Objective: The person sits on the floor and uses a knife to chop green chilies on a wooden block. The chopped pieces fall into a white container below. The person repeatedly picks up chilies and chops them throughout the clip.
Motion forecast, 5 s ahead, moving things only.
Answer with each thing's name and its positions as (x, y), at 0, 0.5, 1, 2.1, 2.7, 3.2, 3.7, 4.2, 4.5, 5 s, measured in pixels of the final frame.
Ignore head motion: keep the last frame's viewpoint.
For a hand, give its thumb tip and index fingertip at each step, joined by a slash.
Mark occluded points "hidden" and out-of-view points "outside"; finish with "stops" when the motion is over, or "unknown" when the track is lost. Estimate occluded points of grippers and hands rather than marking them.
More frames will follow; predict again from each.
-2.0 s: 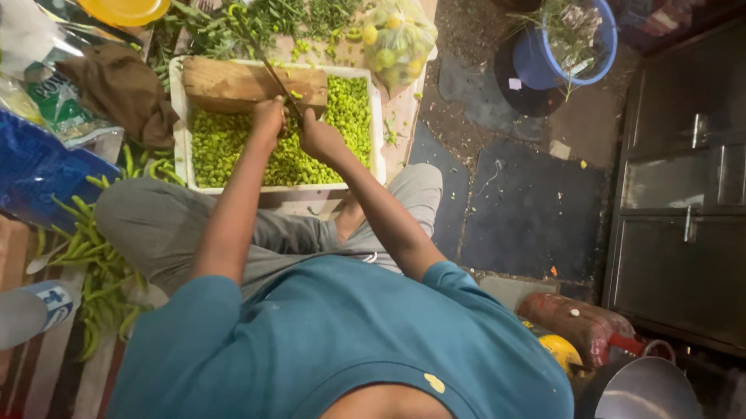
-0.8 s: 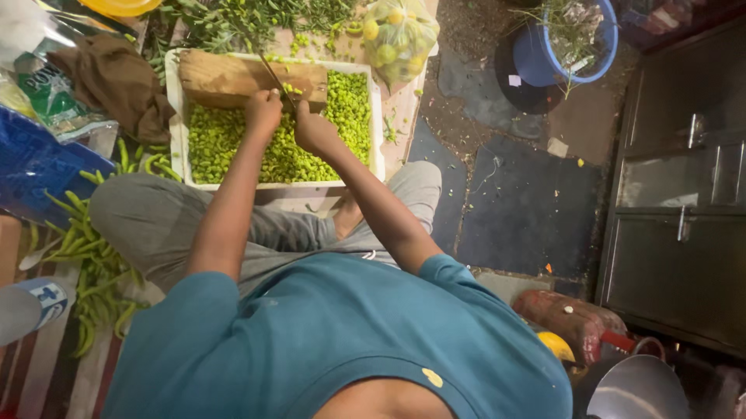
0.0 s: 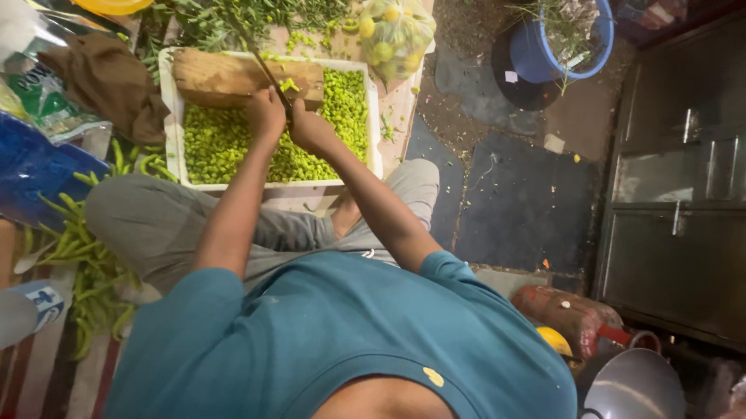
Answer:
long kitchen knife: (269, 73) (271, 71) (283, 111) (305, 129) (301, 130) (299, 125) (302, 125) (305, 124) (317, 103) (301, 85)
curved green chili: hidden hidden hidden hidden hidden hidden (137, 125) (232, 73) (279, 88) (283, 90)
left hand: (273, 88)/(275, 101) (263, 86)/(272, 104) (150, 149)/(127, 131) (164, 150)/(145, 117) (115, 137)/(113, 131) (147, 138)/(134, 138) (145, 139)/(134, 139) (218, 82)/(233, 81) (273, 97)/(282, 101) (280, 98)/(288, 102)
right hand: (295, 122)/(300, 108) (296, 114)/(308, 89) (323, 152)/(326, 145) (335, 182)/(342, 172) (332, 182)/(340, 171) (331, 180)/(340, 171) (331, 179)/(340, 171) (330, 177)/(339, 168) (331, 161)/(341, 160) (302, 127)/(310, 121)

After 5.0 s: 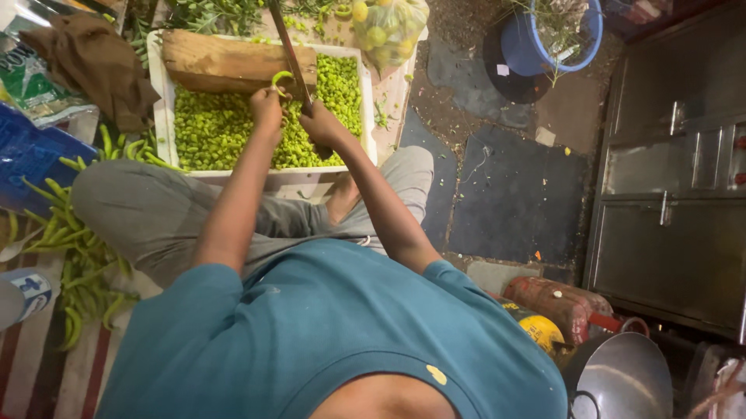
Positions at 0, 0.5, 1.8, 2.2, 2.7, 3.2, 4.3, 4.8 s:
long kitchen knife: (297, 72) (294, 70) (287, 65) (287, 62) (286, 66) (291, 73) (284, 74) (280, 69)
left hand: (275, 86)/(283, 90) (283, 83)/(291, 87) (279, 81)/(286, 85) (276, 77)/(283, 83) (277, 73)/(282, 85) (283, 71)/(281, 80) (261, 75)/(259, 83) (274, 78)/(270, 78)
right hand: (298, 115)/(306, 110) (302, 107)/(312, 95) (296, 99)/(302, 93) (284, 90)/(287, 72) (296, 99)/(297, 82) (298, 103)/(300, 103) (307, 114)/(308, 97) (295, 105)/(301, 76)

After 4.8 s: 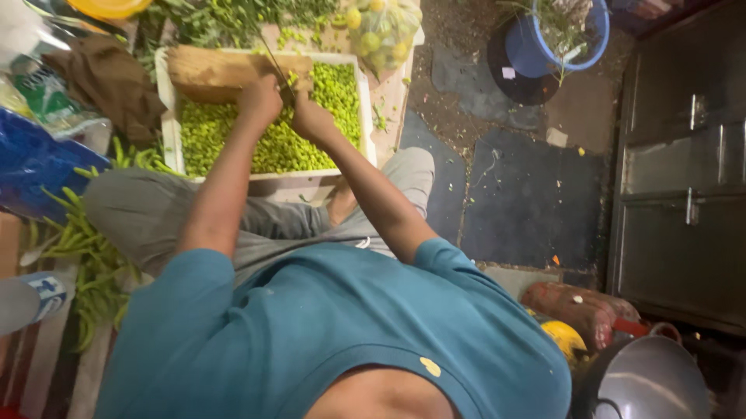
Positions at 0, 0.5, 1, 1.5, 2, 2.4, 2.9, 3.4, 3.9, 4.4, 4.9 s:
long kitchen knife: (281, 77) (277, 72) (275, 74) (282, 81) (295, 87) (296, 97) (292, 132) (290, 128) (297, 109) (287, 102) (278, 99)
green chili: hidden hidden hidden hidden hidden hidden hidden (158, 124) (258, 86) (263, 92) (262, 92)
left hand: (276, 87)/(273, 87) (276, 87)/(276, 86) (281, 89)/(274, 88) (279, 86)/(280, 81) (244, 120)/(234, 120) (139, 139)/(122, 131) (169, 154)/(145, 138) (146, 116)/(127, 104) (251, 75)/(248, 73) (260, 100)/(256, 97) (264, 103)/(253, 102)
right hand: (296, 110)/(302, 83) (292, 115)/(305, 95) (294, 113)/(299, 106) (293, 118)/(302, 110) (316, 121)/(320, 113) (319, 123)/(320, 116) (322, 178)/(330, 168) (322, 175)/(331, 168) (312, 162)/(321, 158) (301, 147)/(314, 143) (301, 146)/(313, 140)

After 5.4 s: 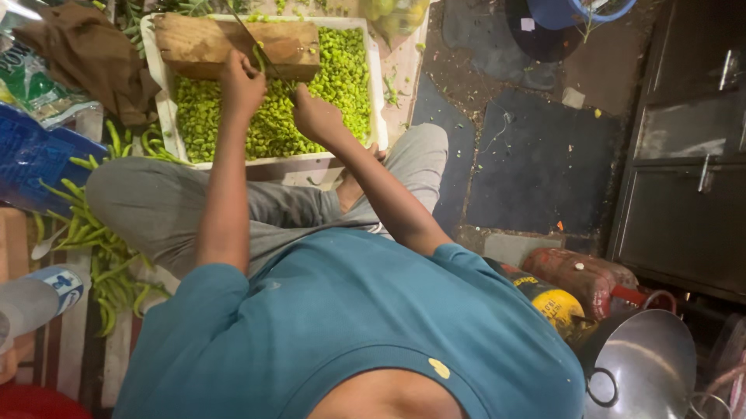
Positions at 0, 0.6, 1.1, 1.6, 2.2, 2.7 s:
long kitchen knife: (269, 64) (284, 79) (274, 75) (277, 70) (278, 67) (272, 69)
left hand: (260, 75)/(248, 68) (233, 65)/(234, 48) (247, 56)/(248, 50) (249, 60)/(251, 40) (242, 60)/(244, 50) (242, 65)/(248, 56)

